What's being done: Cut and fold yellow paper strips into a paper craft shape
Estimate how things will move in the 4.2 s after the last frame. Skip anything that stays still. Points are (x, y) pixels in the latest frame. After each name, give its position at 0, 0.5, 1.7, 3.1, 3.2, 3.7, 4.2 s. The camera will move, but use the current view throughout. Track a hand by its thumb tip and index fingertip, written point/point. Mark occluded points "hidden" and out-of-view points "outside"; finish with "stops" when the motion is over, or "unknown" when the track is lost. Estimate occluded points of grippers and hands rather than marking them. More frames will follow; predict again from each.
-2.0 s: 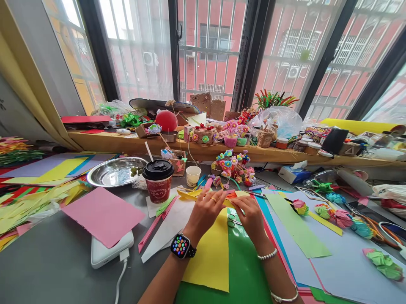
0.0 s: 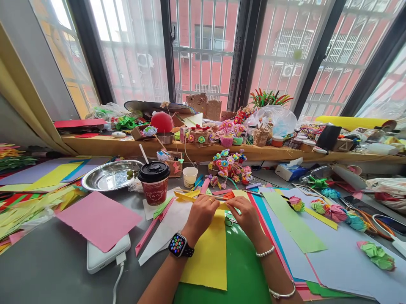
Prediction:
small yellow paper piece: (223, 204) (217, 198) (221, 206) (226, 206) (228, 207) (230, 212) (231, 211)
left hand: (218, 204)/(218, 208) (212, 192)/(216, 194) (225, 203)/(223, 195) (225, 204)/(227, 201) (225, 205)/(228, 202) (227, 207)/(230, 204) (227, 208)/(230, 207)

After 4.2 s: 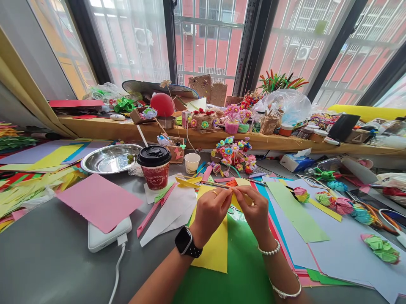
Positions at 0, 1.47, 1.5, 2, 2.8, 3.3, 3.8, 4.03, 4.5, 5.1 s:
small yellow paper piece: (234, 198) (231, 212) (231, 212) (229, 210) (230, 210) (229, 209) (230, 207) (230, 205) (229, 203) (229, 199)
left hand: (230, 196)/(233, 195) (228, 189)/(219, 180) stops

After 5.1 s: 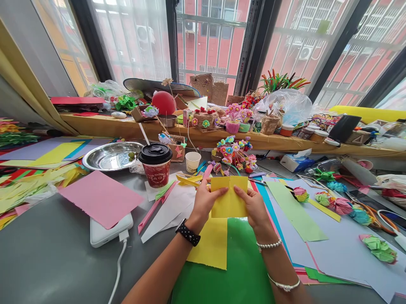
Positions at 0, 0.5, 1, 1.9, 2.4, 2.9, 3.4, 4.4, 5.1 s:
small yellow paper piece: (229, 198) (228, 193) (230, 193) (230, 188) (229, 188) (228, 183) (229, 181) (229, 178) (231, 176)

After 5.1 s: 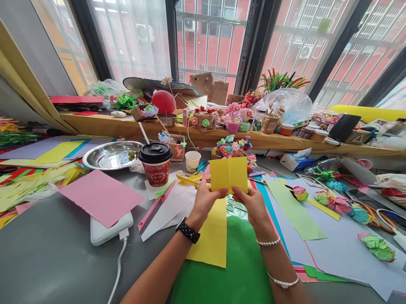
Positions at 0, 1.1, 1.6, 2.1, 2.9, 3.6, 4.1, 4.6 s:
small yellow paper piece: (230, 176) (248, 170) (229, 176) (221, 179) (215, 182) (231, 199) (230, 199) (221, 187)
small yellow paper rectangle: hidden (204, 169) (213, 206) stops
left hand: (230, 190)/(216, 180) (219, 182)/(210, 176) (218, 179)/(217, 175) (221, 180)/(220, 184) (217, 178)/(219, 181) (233, 193)/(234, 199) (232, 192)/(232, 196) (223, 182)/(223, 185)
right hand: (233, 188)/(233, 187) (241, 184)/(242, 183) (230, 191)/(227, 192) (232, 190)/(229, 178) (225, 200)/(216, 183) (233, 187)/(229, 190) (233, 187)/(229, 190) (224, 194)/(221, 199)

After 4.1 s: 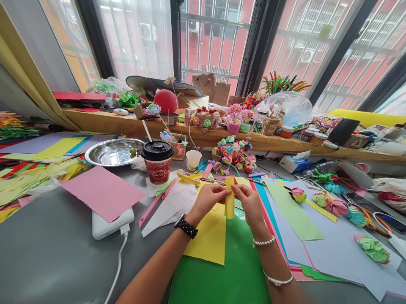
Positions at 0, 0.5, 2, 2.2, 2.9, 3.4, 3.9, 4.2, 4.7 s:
small yellow paper piece: (230, 198) (220, 187) (233, 202) (231, 203) (223, 188) (224, 189) (224, 192) (224, 195) (224, 200)
left hand: (232, 191)/(232, 195) (223, 181)/(223, 184) (236, 200)/(233, 203) (234, 200)/(232, 202) (225, 185)/(223, 188) (226, 186)/(224, 188) (226, 186)/(224, 186) (227, 188)/(225, 188) (227, 188)/(225, 189)
right hand: (233, 186)/(229, 189) (224, 193)/(221, 198) (235, 185)/(232, 189) (235, 185)/(231, 190) (225, 192)/(225, 198) (225, 194)/(226, 199) (226, 194)/(228, 200) (227, 192)/(227, 195) (228, 192)/(228, 195)

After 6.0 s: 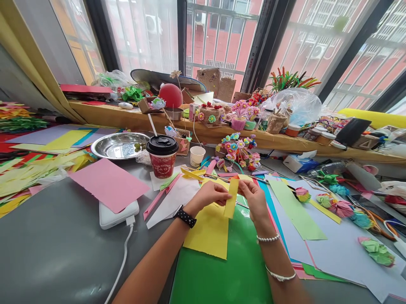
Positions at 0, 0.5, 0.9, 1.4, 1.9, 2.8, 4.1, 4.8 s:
small yellow paper piece: (232, 198) (227, 189) (223, 185) (210, 175) (222, 182) (226, 178) (226, 185) (227, 186)
left hand: (235, 196)/(231, 198) (232, 187)/(233, 187) (229, 181)/(230, 181) (216, 171)/(215, 170) (223, 179)/(222, 169) (208, 174)/(210, 175) (217, 182)/(218, 187) (221, 184)/(224, 185)
right hand: (240, 181)/(236, 182) (229, 190)/(228, 193) (231, 187)/(228, 187) (233, 186)/(231, 187) (235, 186)/(231, 185) (241, 184)/(236, 183) (233, 187)/(230, 180) (230, 188)/(226, 189)

